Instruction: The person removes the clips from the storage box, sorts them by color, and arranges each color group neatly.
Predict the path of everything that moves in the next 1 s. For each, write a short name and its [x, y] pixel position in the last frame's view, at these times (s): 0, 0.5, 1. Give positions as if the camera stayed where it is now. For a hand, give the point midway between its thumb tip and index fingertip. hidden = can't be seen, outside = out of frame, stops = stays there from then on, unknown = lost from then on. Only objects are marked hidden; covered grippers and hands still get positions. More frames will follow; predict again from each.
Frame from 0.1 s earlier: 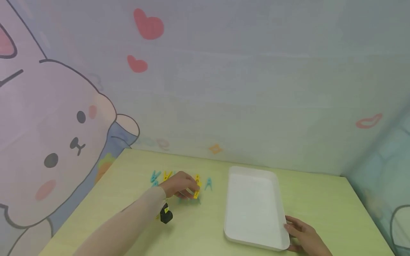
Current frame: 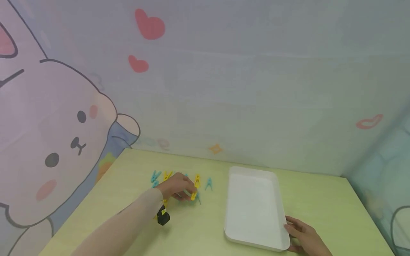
yellow plastic clip: [193, 195] [181, 205] hidden
left hand: [196, 185] [183, 197] unknown

